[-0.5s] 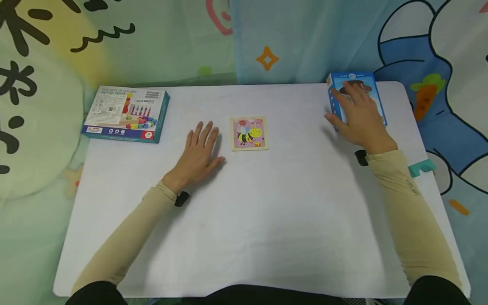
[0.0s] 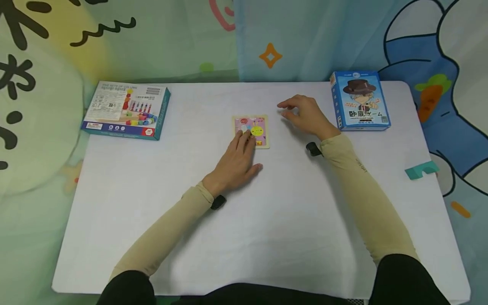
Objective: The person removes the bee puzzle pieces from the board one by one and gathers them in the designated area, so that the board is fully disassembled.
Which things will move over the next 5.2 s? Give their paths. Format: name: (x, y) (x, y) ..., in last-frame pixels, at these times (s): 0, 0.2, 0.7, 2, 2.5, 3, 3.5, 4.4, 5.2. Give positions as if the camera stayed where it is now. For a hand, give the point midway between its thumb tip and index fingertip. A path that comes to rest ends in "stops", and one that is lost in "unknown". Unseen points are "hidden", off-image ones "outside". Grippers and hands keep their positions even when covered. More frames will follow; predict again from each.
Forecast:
right hand: (286, 111) (274, 111) (255, 115) (245, 122) stops

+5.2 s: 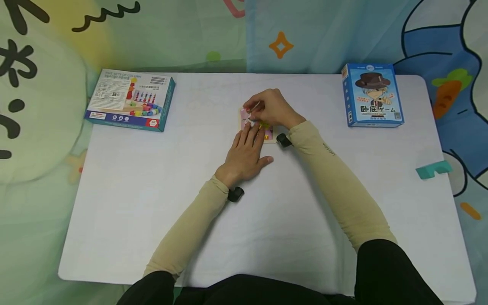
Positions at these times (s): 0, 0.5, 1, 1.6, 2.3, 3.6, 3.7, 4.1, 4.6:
pink corner puzzle piece with red mark: (248, 113) (259, 105) (282, 104) (290, 110) stops
right hand: (253, 113) (267, 104) (290, 103) (299, 109) (297, 112) (296, 110) (296, 109) (281, 104) (260, 111)

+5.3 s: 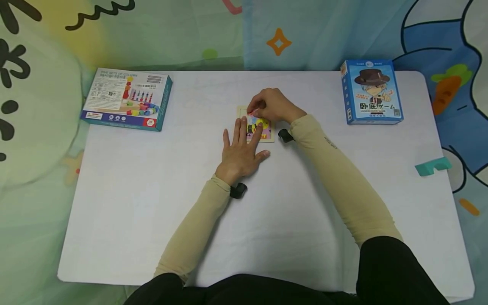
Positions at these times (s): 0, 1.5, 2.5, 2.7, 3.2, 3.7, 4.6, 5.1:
pink and red edge puzzle piece: (253, 114) (254, 112) (275, 101) (282, 102) (303, 101) (306, 108) (306, 110) hidden
right hand: (258, 114) (260, 113) (282, 99) (289, 101) (309, 100) (312, 107) (311, 111) (288, 106)

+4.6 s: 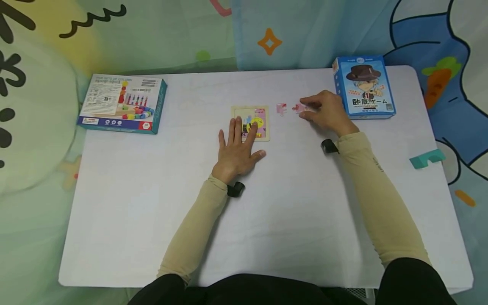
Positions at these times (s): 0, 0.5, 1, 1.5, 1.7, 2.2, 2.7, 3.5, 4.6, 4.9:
pink corner puzzle piece with yellow tab: (260, 113) (260, 113) (260, 113) (259, 114) (259, 114) (260, 113) (260, 112) (263, 111) (314, 102) (318, 105)
right hand: (305, 109) (282, 104) (264, 113) (264, 114) (263, 115) (263, 117) (264, 115) (267, 112) (320, 100) (324, 103)

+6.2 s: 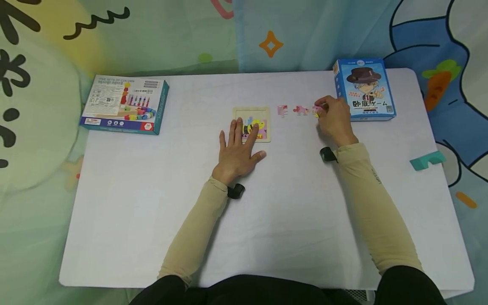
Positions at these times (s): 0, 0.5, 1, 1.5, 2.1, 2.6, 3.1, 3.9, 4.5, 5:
pink puzzle piece with bee tail: hidden hidden (242, 126) (242, 126) (242, 126) (242, 126) (243, 125) (254, 117) (278, 111) (285, 120)
right hand: (322, 109) (323, 108) (309, 107) (284, 107) (253, 121) (249, 126) (250, 127) (260, 113) (285, 110) (294, 119)

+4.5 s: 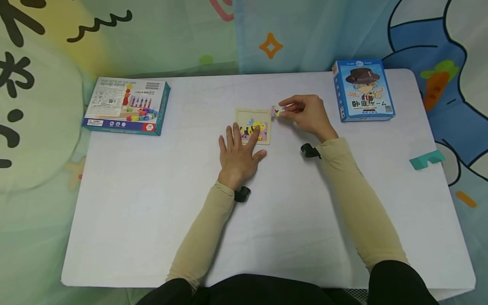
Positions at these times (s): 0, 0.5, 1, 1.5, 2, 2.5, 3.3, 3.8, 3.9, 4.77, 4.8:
pink puzzle piece with bee tail: (278, 111) (285, 121) (285, 126) (284, 127) (284, 126) (284, 126) (283, 126) hidden hidden hidden hidden
right hand: (285, 110) (294, 120) (295, 124) (293, 126) (293, 126) (293, 126) (290, 122) (266, 117) (263, 118) (259, 121) (259, 121)

